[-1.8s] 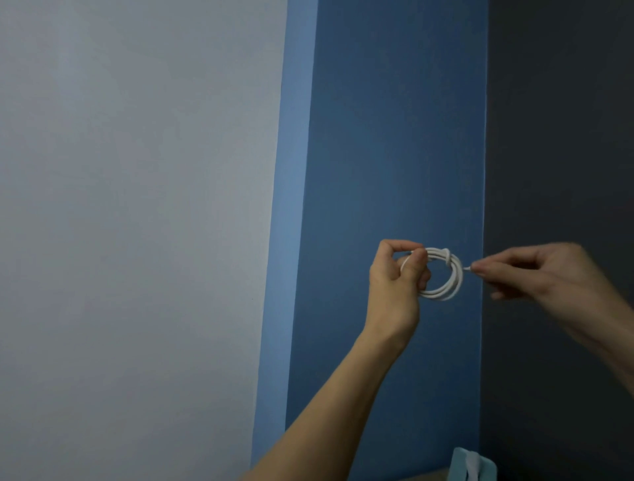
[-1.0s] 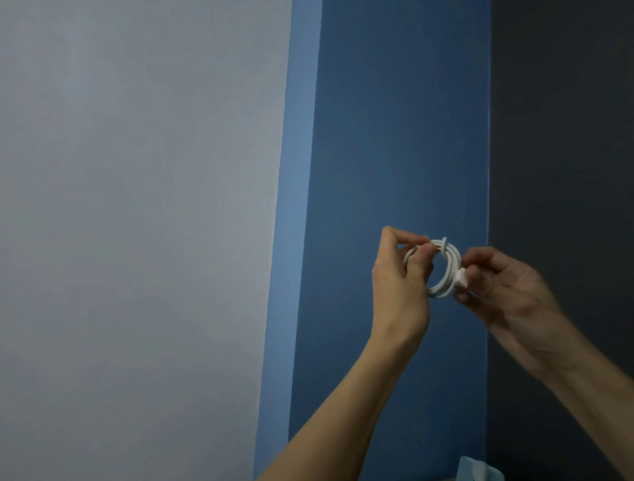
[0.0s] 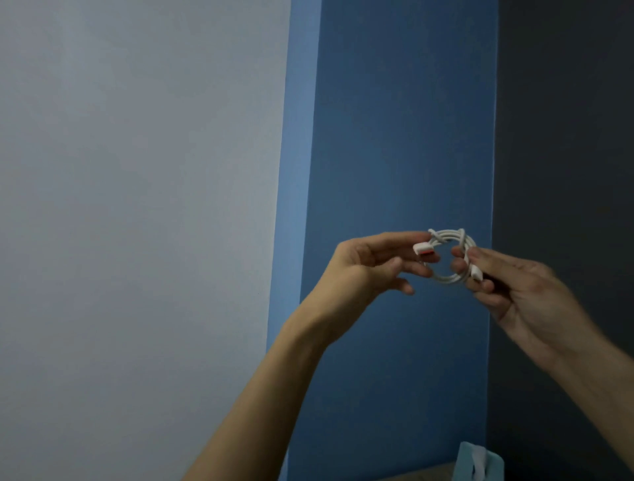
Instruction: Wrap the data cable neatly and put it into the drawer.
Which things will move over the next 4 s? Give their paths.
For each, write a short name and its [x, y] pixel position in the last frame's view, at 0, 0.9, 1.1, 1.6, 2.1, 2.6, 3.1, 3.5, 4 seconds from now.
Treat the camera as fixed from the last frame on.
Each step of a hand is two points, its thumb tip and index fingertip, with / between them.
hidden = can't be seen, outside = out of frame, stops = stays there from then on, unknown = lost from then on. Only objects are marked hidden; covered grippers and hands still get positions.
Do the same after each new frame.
white coiled data cable: [450, 256] [436, 262] [434, 259] [433, 256] [419, 254] [425, 262] [434, 252] [429, 258] [426, 253]
left hand: [404, 265]/[430, 243] [415, 291]/[429, 279] [423, 268]/[419, 266] [422, 260]/[410, 251] [420, 257]/[425, 246] [380, 243]/[387, 237] [370, 227]/[386, 239] [377, 250]/[393, 251] [391, 247]/[400, 238]
right hand: [471, 255]/[446, 256] [460, 258]/[436, 261] [461, 259]/[432, 260] [454, 255]/[429, 256] [441, 255]/[414, 256] [457, 267]/[425, 264] [457, 250]/[437, 249] [451, 254]/[433, 253] [445, 250]/[429, 250]

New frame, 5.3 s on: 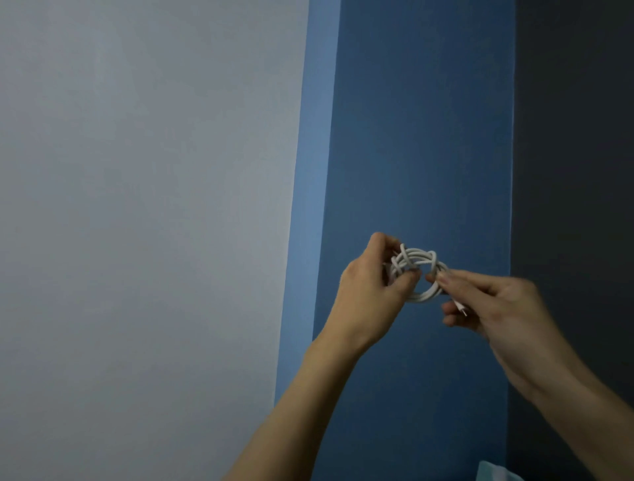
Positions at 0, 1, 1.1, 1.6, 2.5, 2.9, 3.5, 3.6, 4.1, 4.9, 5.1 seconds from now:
white coiled data cable: [417, 274] [420, 281] [422, 282] [430, 279] [437, 288] [445, 288] [464, 290] [468, 293] [446, 292] [389, 434] [379, 461]
left hand: [414, 271]/[406, 254] [401, 277]/[393, 238] [406, 277]/[406, 237] [422, 253]/[413, 242] [439, 265]/[429, 255] [440, 264]/[436, 252] [446, 275]/[454, 262] [450, 283]/[457, 266] [438, 285]/[432, 277] [384, 430]/[380, 414] [373, 461]/[369, 447]
right hand: [436, 275]/[426, 274] [433, 286]/[420, 295] [434, 287]/[420, 298] [447, 278]/[443, 267] [452, 295]/[454, 283] [461, 305]/[459, 290] [447, 292]/[454, 280] [448, 289]/[455, 278] [477, 317]/[440, 273] [397, 435]/[395, 423] [387, 463]/[386, 455]

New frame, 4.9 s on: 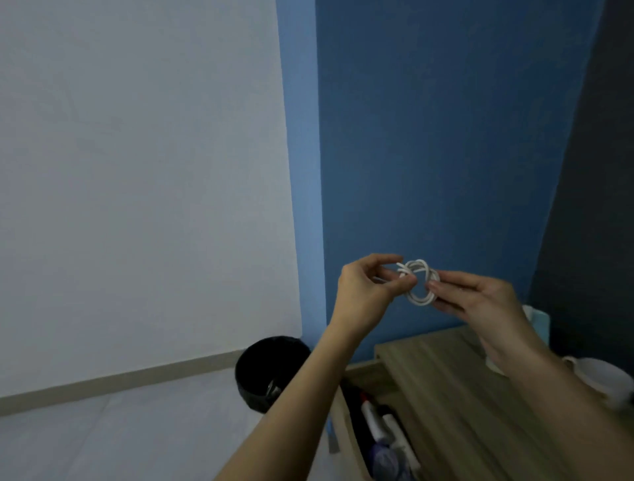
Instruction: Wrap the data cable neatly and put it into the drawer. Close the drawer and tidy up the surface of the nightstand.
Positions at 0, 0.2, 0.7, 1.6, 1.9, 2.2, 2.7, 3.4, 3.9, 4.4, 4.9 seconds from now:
white coiled data cable: [418, 282] [406, 308] [386, 404] [384, 453] [381, 453] [379, 457] hidden hidden hidden hidden hidden
wooden nightstand drawer: [376, 426] [376, 426] [376, 426] [376, 426] [376, 426] [376, 426] [389, 431] [431, 424] [441, 444] hidden hidden
light blue tissue box: [530, 330] [530, 330] [530, 330] [530, 330] [530, 330] [530, 330] [530, 330] [530, 330] [530, 330] [530, 330] [551, 317]
left hand: [412, 278]/[407, 263] [399, 309]/[393, 297] [381, 400]/[377, 391] [359, 436]/[363, 402] [361, 432]/[362, 402] [361, 431]/[359, 399] [373, 425]/[359, 392] [401, 378]/[400, 387] [411, 383]/[410, 392] [420, 382]/[401, 375] [530, 364]/[525, 333]
right hand: [428, 282]/[426, 270] [414, 310]/[413, 302] [393, 405]/[395, 398] [390, 453]/[391, 451] [388, 452]/[390, 450] [386, 459]/[391, 446] [394, 424]/[397, 405] [451, 417]/[447, 417] [453, 417]/[446, 421] [531, 422]/[517, 414] outside

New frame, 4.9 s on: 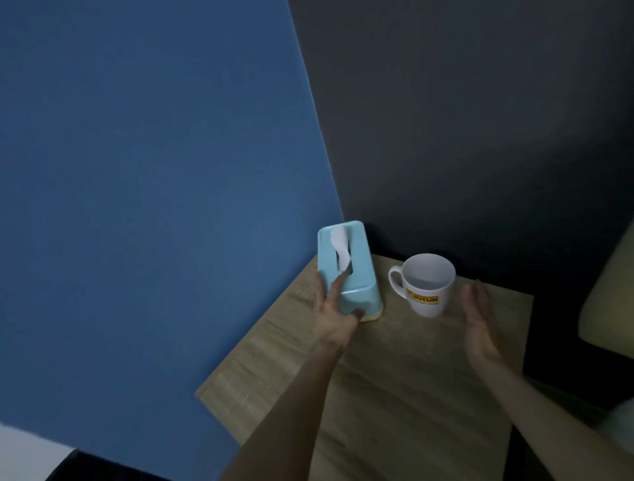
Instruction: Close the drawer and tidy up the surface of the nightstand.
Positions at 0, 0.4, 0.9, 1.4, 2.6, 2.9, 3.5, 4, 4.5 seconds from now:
light blue tissue box: [349, 270] [349, 262] [351, 252] [351, 253] [349, 249] [348, 249] [342, 247] stops
white mug with yellow label: [427, 285] [425, 283] [423, 281] [418, 279] [415, 272] stops
left hand: [363, 307]/[345, 271] [358, 287]/[348, 266] [350, 284]/[359, 249] [363, 267]/[359, 246] [362, 264]/[360, 243] [362, 265]/[355, 243] [340, 307]/[334, 274] [319, 437]/[328, 406] outside
right hand: [468, 285]/[478, 275] [441, 275]/[443, 268] [438, 270]/[439, 269] [428, 276]/[437, 266] [418, 270]/[433, 256] [410, 272]/[432, 256] [414, 324]/[449, 298] [372, 469]/[402, 453] outside

